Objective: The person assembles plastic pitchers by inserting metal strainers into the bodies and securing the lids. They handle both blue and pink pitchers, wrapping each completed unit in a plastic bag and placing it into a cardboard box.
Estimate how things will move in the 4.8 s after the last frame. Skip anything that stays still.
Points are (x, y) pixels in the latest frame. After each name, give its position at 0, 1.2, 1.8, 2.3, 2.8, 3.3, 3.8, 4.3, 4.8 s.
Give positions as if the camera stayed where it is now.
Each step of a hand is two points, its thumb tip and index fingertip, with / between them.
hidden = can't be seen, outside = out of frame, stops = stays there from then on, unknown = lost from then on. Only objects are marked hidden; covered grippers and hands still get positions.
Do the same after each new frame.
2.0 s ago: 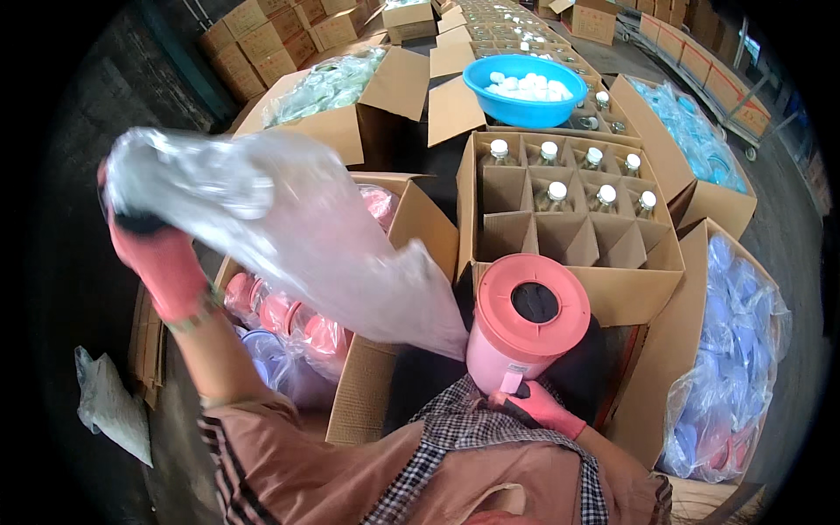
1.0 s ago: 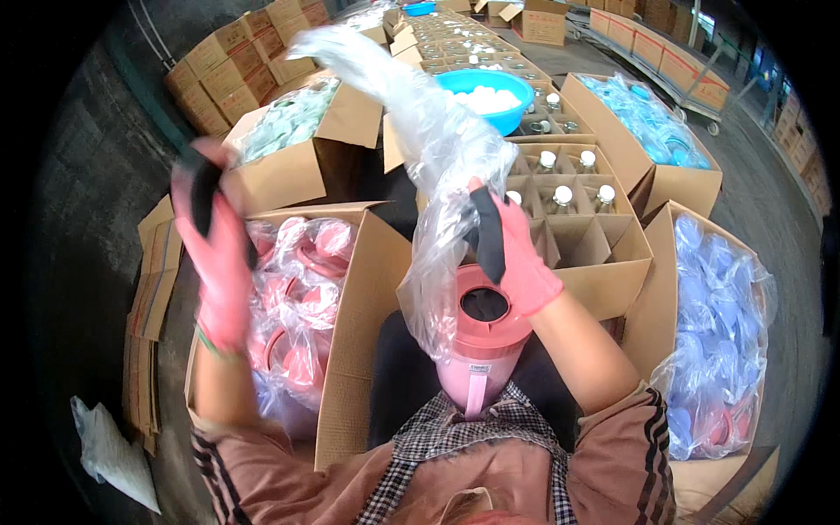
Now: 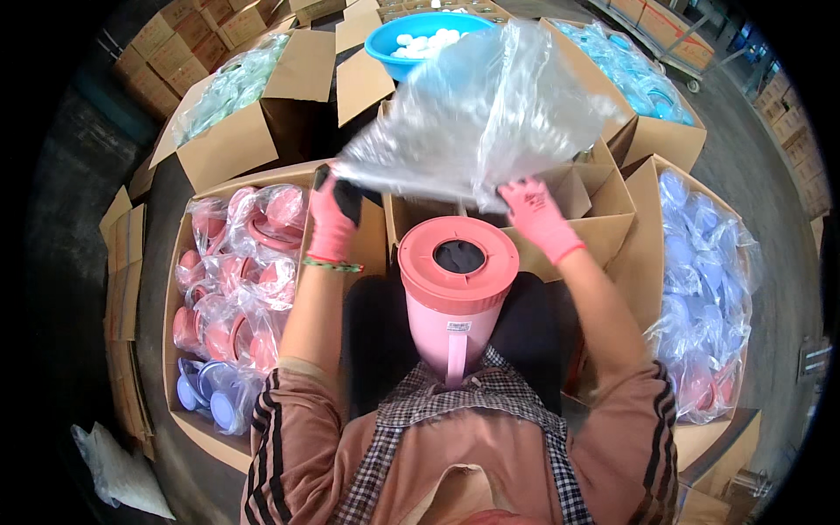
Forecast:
pink pitcher: (457, 302) (455, 305) (498, 292) (514, 319) (431, 234) (357, 311) (331, 300) (332, 297) (438, 316)
clear plastic bag: (479, 125) (414, 226) (497, 252) (525, 282) (478, 244) (387, 322) (349, 310) (349, 310) (457, 358)
pink cup lid: hidden hidden hidden hidden hidden hidden (513, 426) (533, 383) (577, 248)
left hand: (330, 166)/(340, 166) (459, 371)/(460, 362) (402, 349)/(392, 308) (406, 447)/(414, 427) (382, 289)/(370, 253) (281, 342)/(263, 311) (263, 326)/(240, 299) (278, 327)/(256, 303) (355, 326)/(369, 315)
right hand: (512, 208)/(503, 199) (483, 266)/(465, 261) (533, 374)/(518, 343) (504, 287)/(502, 253) (500, 308)/(525, 266) (540, 377)/(558, 349) (510, 432)/(531, 435) (539, 389)/(547, 379) (629, 238)/(601, 207)

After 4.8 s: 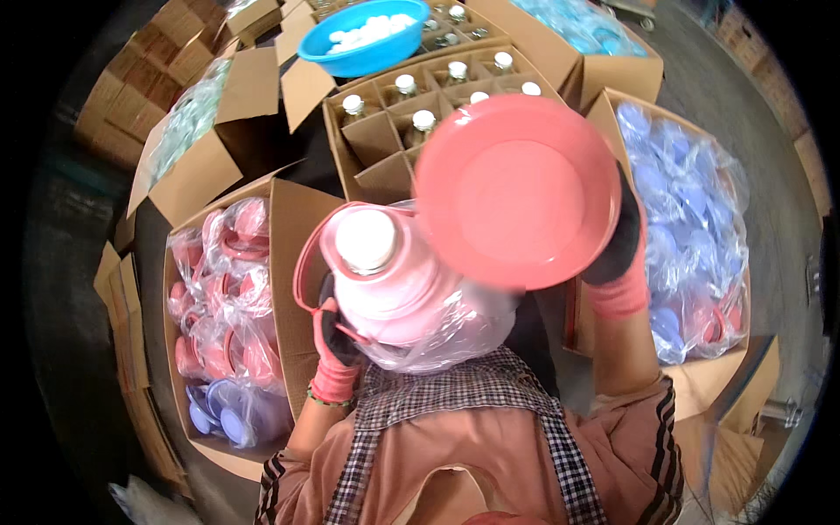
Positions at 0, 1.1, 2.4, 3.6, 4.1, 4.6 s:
pink pitcher: (407, 289) (426, 294) (402, 281) (400, 283) (391, 272) (501, 193)
clear plastic bag: (440, 328) (468, 323) (425, 286) (418, 288) (404, 268) (507, 175)
pink cup lid: (517, 192) (399, 241) (337, 229) (340, 231) (331, 210) hidden
lavender-blue pitcher: (664, 331) (664, 331) (646, 325) (752, 163) (690, 163) (694, 169)
clear plastic bag: (664, 308) (664, 308) (650, 295) (738, 148) (688, 152) (694, 161)
round lavender-blue base lid with black center: hidden hidden hidden (677, 85) (694, 106) (774, 179)
left hand: (334, 313)/(347, 301) (334, 304)/(348, 266) (367, 331)/(354, 332) (343, 333)/(324, 291) (290, 259)/(282, 188) outside
right hand: (571, 169)/(537, 145) (350, 275)/(360, 177) (661, 313)/(673, 308) unknown

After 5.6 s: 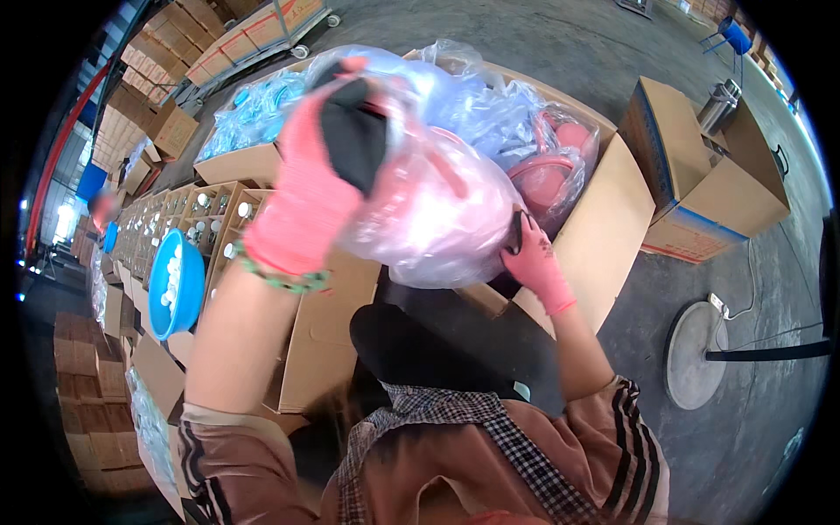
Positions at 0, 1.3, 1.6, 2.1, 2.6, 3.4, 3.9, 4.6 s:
pink pitcher: (433, 210) (493, 254) stops
clear plastic bag: (427, 210) (494, 244) stops
lavender-blue pitcher: (420, 89) (440, 89) (435, 83) (378, 76) (284, 403) (365, 402) (347, 373) (194, 332)
clear plastic bag: (413, 85) (431, 85) (423, 79) (349, 114) (360, 444) (296, 408) (278, 418) (340, 409)
round lavender-blue base lid with black center: hidden (352, 67) (353, 64) (335, 128) (296, 254) (279, 479) (231, 493) (111, 333)
left hand: (376, 93)/(382, 67) (342, 429)/(340, 416) (355, 426)/(354, 415) (330, 412)/(314, 399) (312, 465)/(273, 418) (316, 376)/(323, 361) (319, 417)/(296, 416) (396, 452)/(389, 431)
right hand: (506, 245)/(520, 211) (514, 125)/(514, 135) (496, 124)/(498, 135) (379, 49)/(381, 14) (165, 473)/(152, 425) (242, 443)/(252, 314) (325, 318)/(320, 260) (195, 357)/(191, 309)

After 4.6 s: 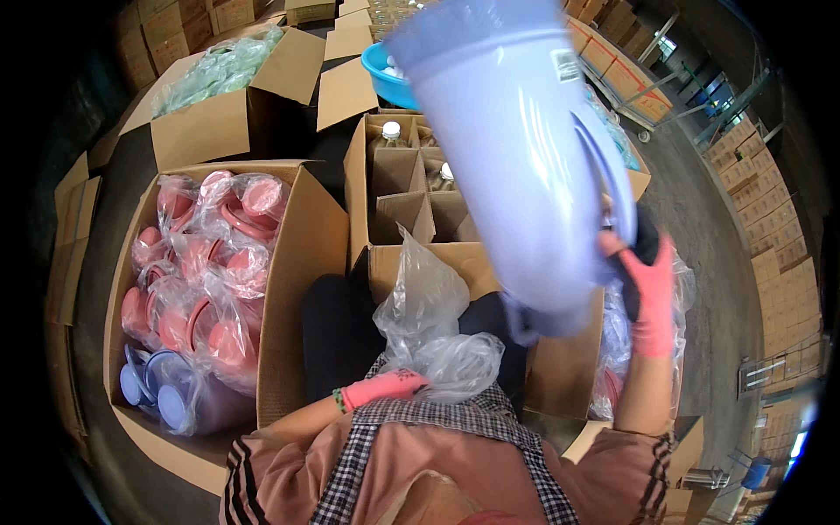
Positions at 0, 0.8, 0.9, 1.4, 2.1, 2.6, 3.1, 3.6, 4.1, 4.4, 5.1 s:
lavender-blue pitcher: (518, 164) (445, 301) (449, 299) (463, 296) (432, 328) (428, 311) stops
clear plastic bag: (433, 328) (411, 370) stops
round lavender-blue base lid with black center: (472, 26) (468, 240) (471, 239) (496, 242) (451, 278) (480, 239) (431, 180) (390, 172) (385, 181) (379, 177) (369, 181)
left hand: (413, 402)/(429, 384) (426, 260)/(413, 228) (429, 260)/(418, 234) (509, 281)/(487, 238) (404, 248)/(416, 243) (444, 263)/(430, 220) (427, 215)/(419, 200) (397, 223)/(377, 194) (379, 223)/(354, 197) (381, 222)/(358, 200) (352, 197)/(349, 195)
right hand: (609, 233)/(620, 212) (421, 379)/(430, 368) (425, 377)/(434, 369) (543, 225)/(511, 221) (509, 268)/(481, 256) (550, 231)/(527, 213) (427, 210)/(466, 159) (400, 192)/(405, 164) (388, 187)/(396, 163) (384, 172)/(390, 158) (441, 164)/(456, 158)

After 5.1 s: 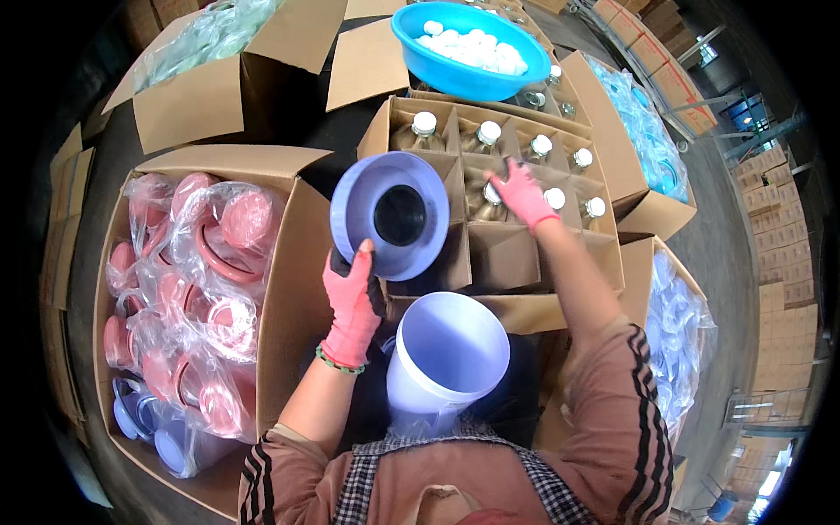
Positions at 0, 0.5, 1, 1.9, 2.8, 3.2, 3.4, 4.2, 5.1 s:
lavender-blue pitcher: (444, 365) (444, 365) (444, 365) (444, 373) (451, 387) (451, 402) (450, 404) (458, 411) (475, 430)
round lavender-blue base lid with black center: (390, 217) (391, 217) (297, 296) (366, 323) (466, 301) (473, 347) (475, 350) (487, 349) (520, 357)
silver flask liner: (490, 202) (489, 204) (580, 166) (465, 320) (458, 348) hidden hidden hidden hidden
left hand: (365, 243)/(361, 234) (346, 253)/(351, 245) (334, 265)/(363, 243) (391, 299)/(421, 289) (430, 290)/(430, 257) (430, 403)/(443, 314) (424, 403)/(443, 330) (458, 406)/(430, 320) (454, 406)/(503, 347)
right hand: (484, 179)/(502, 170) (488, 199)/(505, 178) (680, 252)/(662, 248) (478, 341)/(486, 290) (518, 284)/(499, 264) (520, 351)/(511, 309) (499, 398)/(520, 332) (483, 409)/(538, 338) (529, 410)/(555, 360)

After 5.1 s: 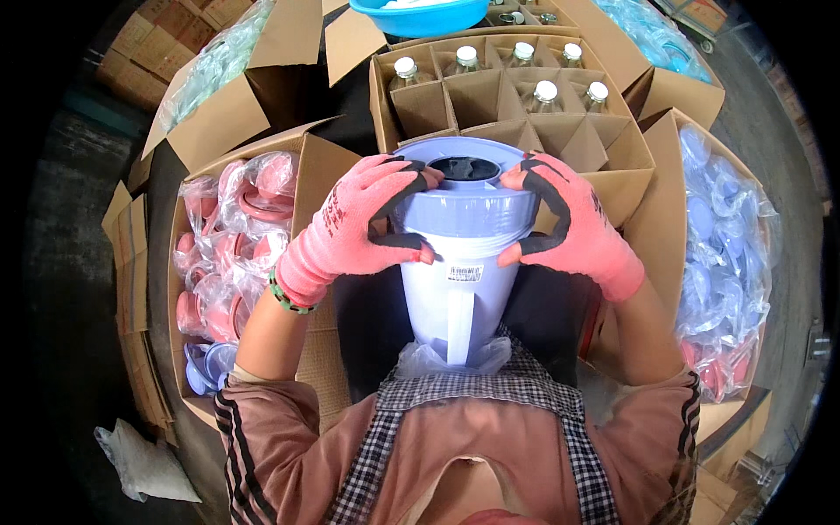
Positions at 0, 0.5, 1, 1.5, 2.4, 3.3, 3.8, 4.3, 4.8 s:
lavender-blue pitcher: (458, 289) (460, 270) (453, 267) (448, 268) (452, 276) (466, 285) (465, 277) (448, 287) (452, 284)
round lavender-blue base lid with black center: (463, 184) (466, 171) (452, 173) (449, 176) (457, 183) (475, 205) (478, 200) (462, 209) (473, 207)
left hand: (419, 252)/(424, 164) (383, 133)/(416, 140) (350, 133)/(400, 148) (373, 133)/(408, 138) (384, 136)/(414, 127) (425, 156)/(421, 188) (427, 148)/(429, 184) (388, 158)/(419, 147) (387, 166)/(386, 146)
right hand: (510, 256)/(511, 185) (530, 153)/(513, 143) (505, 131)/(491, 151) (524, 132)/(514, 126) (527, 123)/(491, 132) (471, 138)/(467, 160) (457, 137)/(457, 162) (559, 214)/(527, 173) (581, 178)/(545, 173)

